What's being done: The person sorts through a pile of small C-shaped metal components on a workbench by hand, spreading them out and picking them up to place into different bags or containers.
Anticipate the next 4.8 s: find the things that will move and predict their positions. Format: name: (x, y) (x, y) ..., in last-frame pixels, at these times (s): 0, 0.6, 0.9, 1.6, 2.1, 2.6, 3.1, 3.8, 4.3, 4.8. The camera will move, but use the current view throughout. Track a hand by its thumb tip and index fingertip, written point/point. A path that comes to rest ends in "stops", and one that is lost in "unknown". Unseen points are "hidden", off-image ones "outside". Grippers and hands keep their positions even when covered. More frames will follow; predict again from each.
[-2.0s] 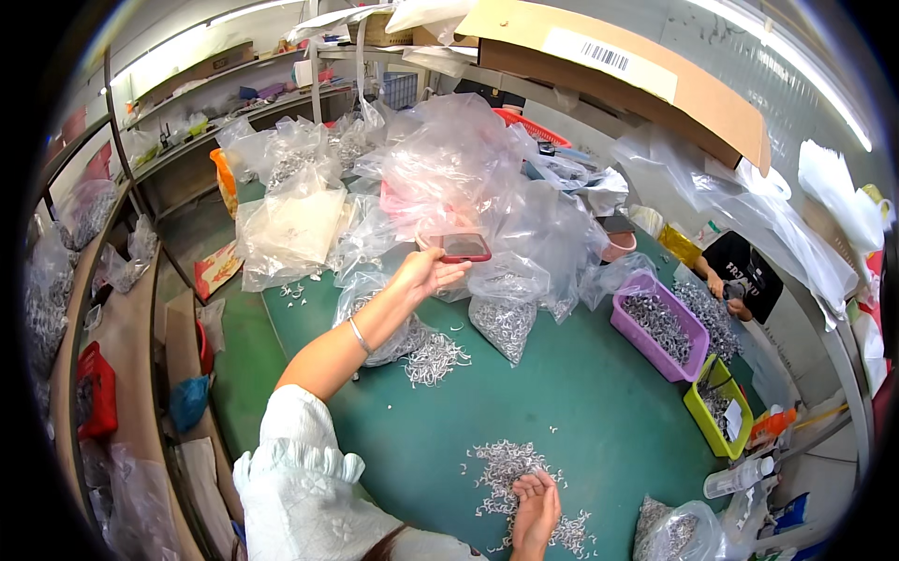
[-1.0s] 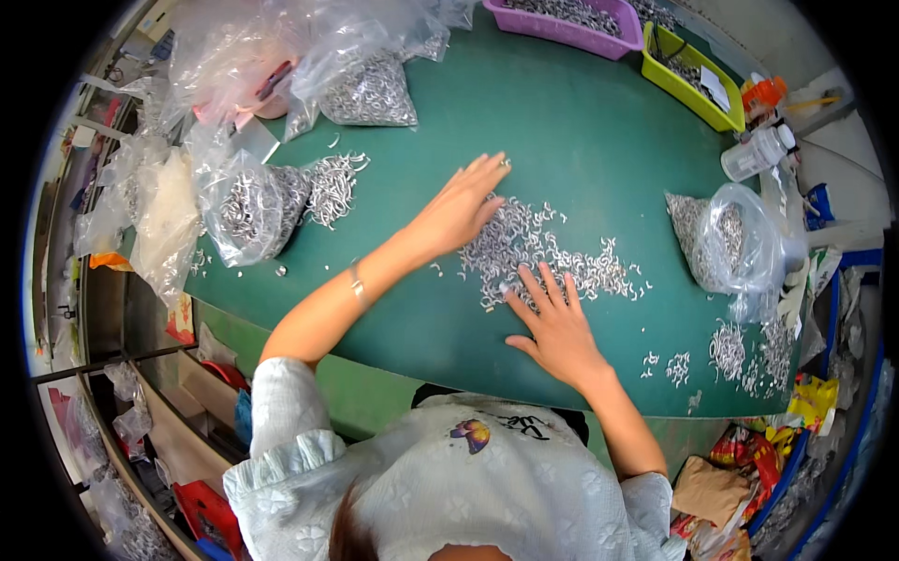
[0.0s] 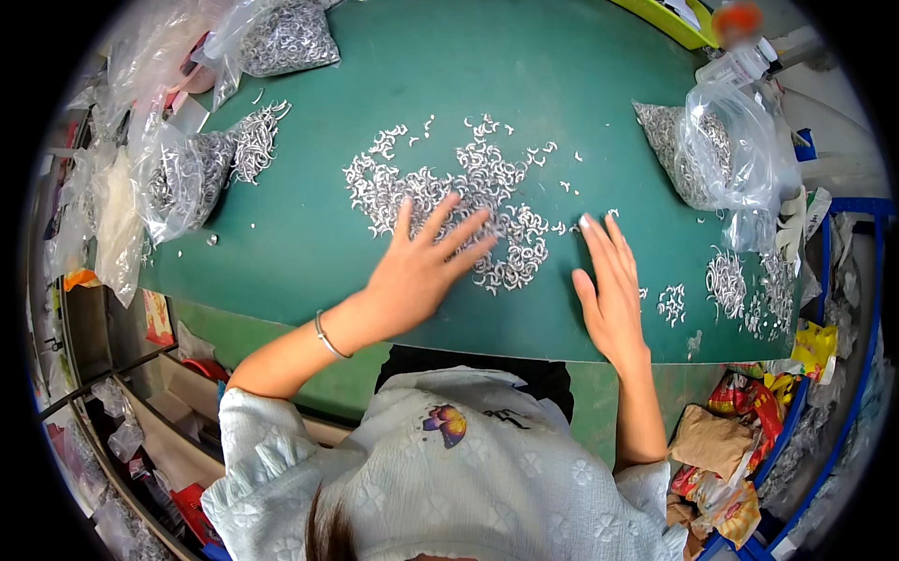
pile of small C-shaped metal components: (452, 201) (433, 185) (430, 177) (420, 183) stops
left hand: (451, 271)/(487, 234) (456, 238)/(494, 207) (493, 259)/(522, 224) (450, 284)/(459, 256) (446, 293)/(445, 263) (392, 261)/(393, 240) (392, 274)/(406, 248) (470, 309)/(499, 274) (449, 341)/(470, 308) (388, 309)/(390, 277)
right hand: (563, 279)/(575, 237) (519, 340)/(546, 271) (584, 243)/(613, 197) (486, 357)/(497, 285) (483, 317)/(472, 261) (454, 345)/(440, 281) (595, 314)/(634, 267) (519, 321)/(535, 256) (519, 323)/(525, 257) (575, 325)/(607, 266)

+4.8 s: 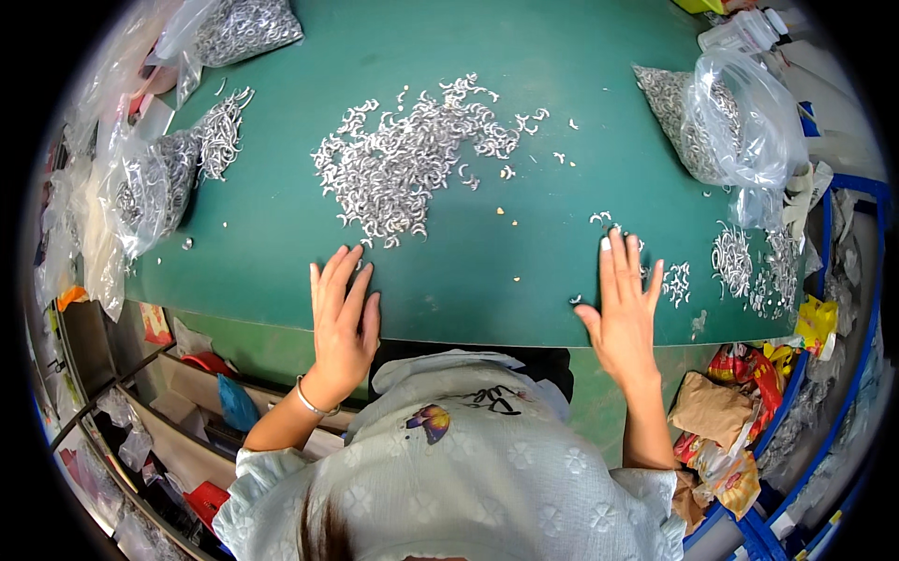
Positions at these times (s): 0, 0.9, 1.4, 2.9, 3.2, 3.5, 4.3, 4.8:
left hand: (373, 298)/(371, 265) (465, 312)/(494, 280) (374, 281)/(381, 253) (445, 320)/(459, 281) (464, 326)/(491, 291) (468, 308)/(487, 273) (451, 277)/(479, 234) (467, 254)/(505, 204)
right hand: (573, 305)/(607, 243) (538, 319)/(562, 254) (484, 284)/(479, 219) (520, 310)/(514, 248) (497, 311)/(491, 244) (503, 346)/(506, 279) (478, 348)/(482, 284) (558, 274)/(594, 214)

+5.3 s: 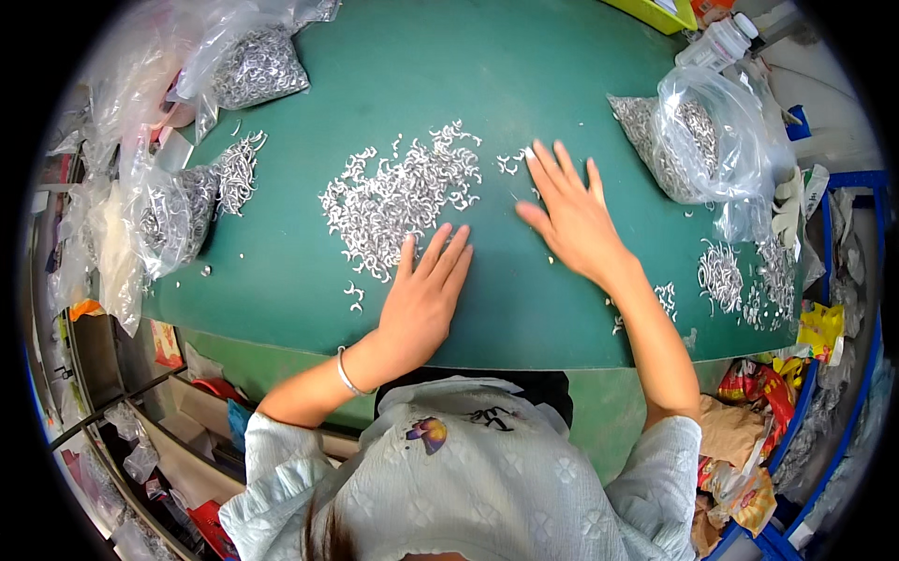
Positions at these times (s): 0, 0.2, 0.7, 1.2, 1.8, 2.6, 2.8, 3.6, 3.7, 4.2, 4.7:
left hand: (433, 292)/(465, 247) (425, 285)/(457, 235) (465, 232)/(496, 187) (463, 251)/(500, 208) (469, 281)/(499, 235) (450, 327)/(470, 291) (444, 333)/(463, 293) (467, 319)/(479, 292) (448, 317)/(464, 294) (376, 308)/(369, 286) (344, 272)/(326, 250)
right hand: (521, 210)/(537, 152) (537, 281)/(552, 216) (551, 257)/(552, 196) (528, 235)/(529, 176) (531, 228)/(530, 174) (552, 270)/(544, 226) (520, 338)/(534, 272) (559, 261)/(588, 206) (565, 267)/(592, 216) (417, 261)/(394, 209) (424, 265)/(401, 219)

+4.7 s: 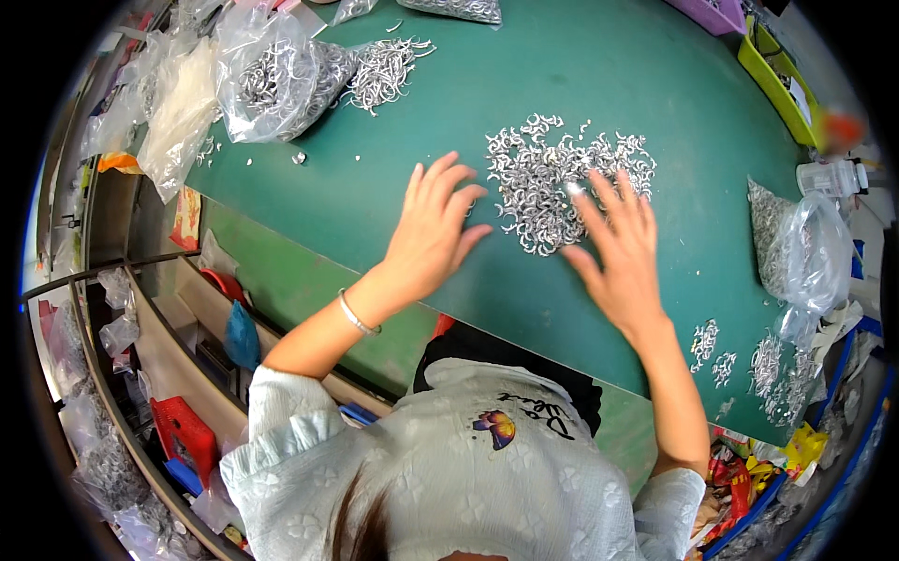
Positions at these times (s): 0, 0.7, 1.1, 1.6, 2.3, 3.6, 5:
pile of small C-shaped metal components: (559, 180) (572, 178) (575, 183) (576, 184) (576, 184) (576, 174) (586, 172)
left hand: (471, 220)/(469, 191) (520, 300)/(549, 247) (507, 284)/(536, 248) (542, 324)/(554, 305) (693, 9)/outside (573, 244)/(579, 230) (528, 318)/(566, 280)
right hand: (563, 251)/(568, 198) (603, 283)/(609, 234) (551, 362)/(568, 299) (580, 328)/(585, 300) (587, 326)/(593, 302) (604, 311)/(616, 283) (560, 374)/(594, 310)

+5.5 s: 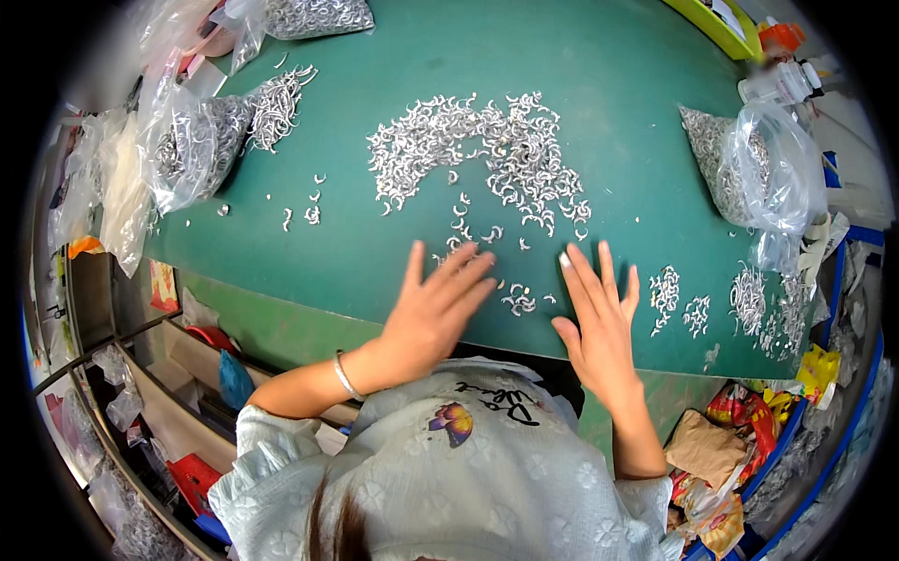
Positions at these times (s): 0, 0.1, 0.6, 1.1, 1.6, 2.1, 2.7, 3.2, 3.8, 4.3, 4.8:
left hand: (469, 315)/(498, 284) (492, 333)/(521, 301) (480, 314)/(497, 286) (482, 284)/(500, 251) (496, 261)/(521, 220) (499, 310)/(527, 277) (514, 327)/(531, 295) (518, 317)/(540, 282) (517, 321)/(536, 301) (517, 324)/(534, 308) (517, 337)/(540, 313)
right hand: (548, 319)/(559, 260) (539, 308)/(550, 245) (521, 325)/(530, 253) (560, 343)/(586, 282) (529, 340)/(547, 269) (529, 358)/(551, 284) (567, 323)/(578, 260) (562, 355)/(588, 287) (604, 310)/(617, 274) (596, 319)/(598, 293) (576, 321)/(579, 286)

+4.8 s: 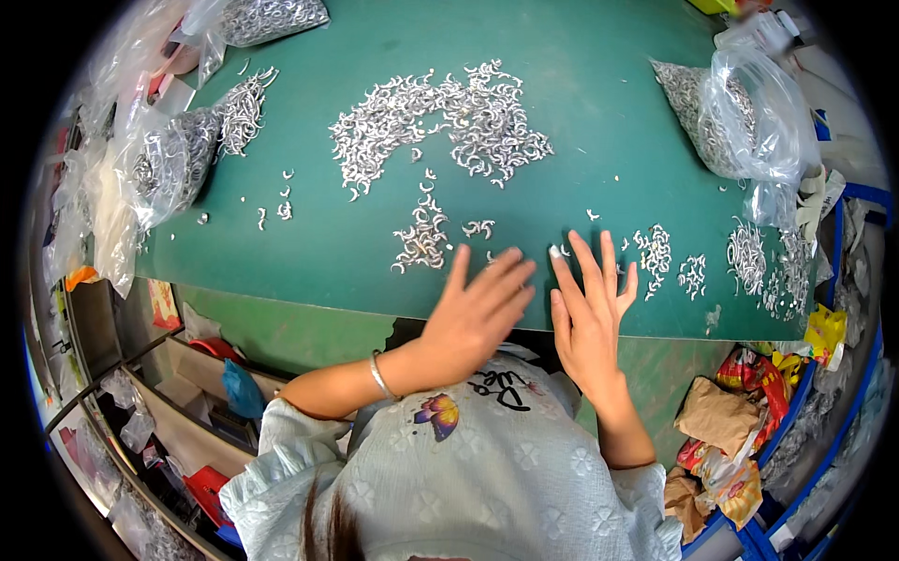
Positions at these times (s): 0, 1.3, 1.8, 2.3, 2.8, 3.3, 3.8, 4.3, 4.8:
small handful of C-shaped metal components: hidden hidden (505, 276) (503, 276) (498, 273) (513, 273) (475, 353) (254, 252) (261, 205)
left hand: (504, 314)/(524, 287) (492, 317)/(521, 277) (482, 303)/(491, 272) (495, 371)/(508, 364) (494, 327)/(519, 316) (493, 312)/(529, 317) (478, 295)/(518, 304) (266, 229)/(290, 240) (343, 234)/(339, 207)
right hand: (563, 293)/(562, 255) (562, 298)/(592, 237) (524, 343)/(532, 277) (528, 333)/(532, 280) (512, 329)/(504, 277) (541, 300)/(531, 243) (494, 382)/(470, 337) (488, 291)/(471, 253) (515, 321)/(508, 258)

